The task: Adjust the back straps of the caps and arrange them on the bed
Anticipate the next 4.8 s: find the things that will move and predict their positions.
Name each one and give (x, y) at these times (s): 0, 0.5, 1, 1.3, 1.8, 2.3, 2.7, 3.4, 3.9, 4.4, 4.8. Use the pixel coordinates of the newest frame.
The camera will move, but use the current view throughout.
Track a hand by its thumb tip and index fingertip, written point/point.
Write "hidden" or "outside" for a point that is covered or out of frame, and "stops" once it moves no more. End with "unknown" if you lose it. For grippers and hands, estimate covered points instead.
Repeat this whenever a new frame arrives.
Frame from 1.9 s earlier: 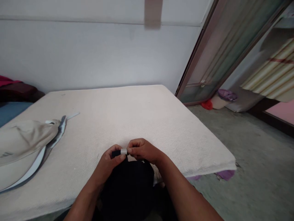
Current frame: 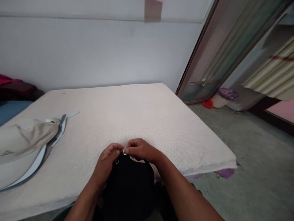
navy baseball cap: (128, 187) (129, 188) (129, 186) (128, 180) (137, 162) (128, 152) (135, 150) (130, 121) (166, 97) (169, 99) (171, 101)
left hand: (121, 149)/(123, 148) (126, 151)/(126, 150) (123, 150)/(126, 155) (115, 146)/(119, 145) (115, 145)/(122, 149) (107, 141)/(110, 135) (118, 141)/(120, 134) (112, 130)/(115, 126) (116, 134)/(120, 130) (115, 135)/(116, 132) (97, 138)/(95, 138)
right hand: (124, 151)/(129, 154) (124, 150)/(129, 153) (133, 143)/(132, 143) (133, 143)/(131, 146) (150, 124)/(150, 123) (149, 127)/(143, 124) (154, 125)/(152, 122) (155, 125)/(151, 123) (177, 103)/(176, 101) unknown

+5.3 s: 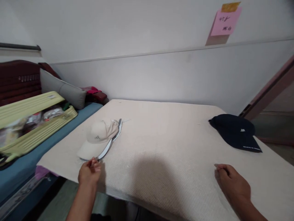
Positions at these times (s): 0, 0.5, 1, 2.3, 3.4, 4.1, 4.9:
beige baseball cap: (97, 138) (99, 135) (92, 124) (186, 164) (171, 217) (173, 219) outside
left hand: (95, 162)/(91, 159) (96, 150)/(93, 153) (102, 142)/(99, 142) unknown
right hand: (219, 169)/(217, 167) (217, 169)/(215, 166) (217, 168)/(215, 166) (216, 155)/(206, 148) (195, 182)/(187, 181) (192, 174)/(192, 177) (184, 184)/(184, 186)

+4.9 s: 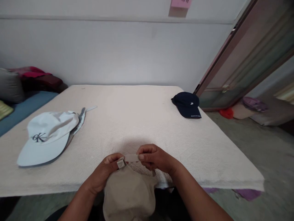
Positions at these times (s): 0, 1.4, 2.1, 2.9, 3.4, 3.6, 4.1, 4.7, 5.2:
left hand: (123, 161)/(124, 159) (129, 163)/(129, 160) (128, 161)/(129, 161) (130, 161)/(131, 161) (129, 164)/(131, 163) (130, 165)/(131, 163) (130, 165)/(135, 158) (126, 162)/(127, 161) (132, 167)/(129, 167)
right hand: (139, 158)/(140, 160) (140, 159)/(141, 161) (137, 158)/(139, 160) (134, 161)/(137, 162) (134, 162)/(136, 163) (133, 162)/(135, 164) (133, 164)/(128, 160) (137, 161)/(136, 162) (136, 165)/(138, 165)

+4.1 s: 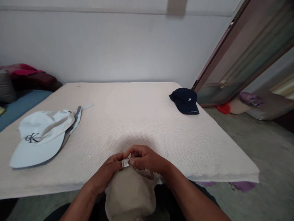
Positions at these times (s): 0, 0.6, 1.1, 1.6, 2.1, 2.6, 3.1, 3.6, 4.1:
left hand: (127, 164)/(133, 156) (123, 161)/(125, 159) (130, 165)/(127, 165) (127, 162)/(127, 162) (127, 162)/(126, 162) (130, 164)/(127, 167) (122, 170)/(129, 166) (127, 166)/(128, 167) (125, 160)/(126, 165)
right hand: (130, 162)/(126, 158) (135, 159)/(134, 160) (133, 163)/(135, 163) (133, 160)/(131, 157) (133, 160)/(135, 161) (128, 167)/(134, 167) (127, 168)/(133, 169) (126, 166)/(133, 168) (131, 159)/(134, 163)

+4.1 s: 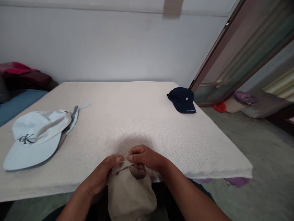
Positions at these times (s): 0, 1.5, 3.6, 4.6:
beige baseball cap: (132, 194) (134, 192) (118, 139) (129, 125)
left hand: (123, 159)/(125, 164) (123, 158)/(124, 159) (96, 129)/(97, 117) (120, 126)/(123, 120)
right hand: (129, 159)/(132, 162) (136, 149)/(135, 149) (158, 153)/(147, 137) (155, 132)/(150, 127)

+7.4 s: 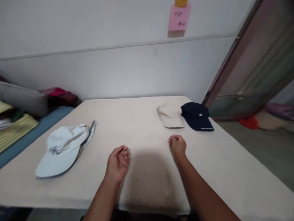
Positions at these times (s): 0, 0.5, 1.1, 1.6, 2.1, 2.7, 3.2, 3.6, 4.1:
white CK baseball cap: (62, 148) (62, 148) (62, 148) (62, 145) (68, 135) (127, 134) (133, 166) (126, 185) (128, 195)
left hand: (124, 147)/(123, 147) (61, 165)/(64, 163) (41, 175)/(45, 174) (46, 170)/(46, 170) (70, 151)/(65, 150) (116, 160)/(115, 153) (113, 168)/(119, 166) (107, 174)/(109, 162) (107, 184)/(116, 175)

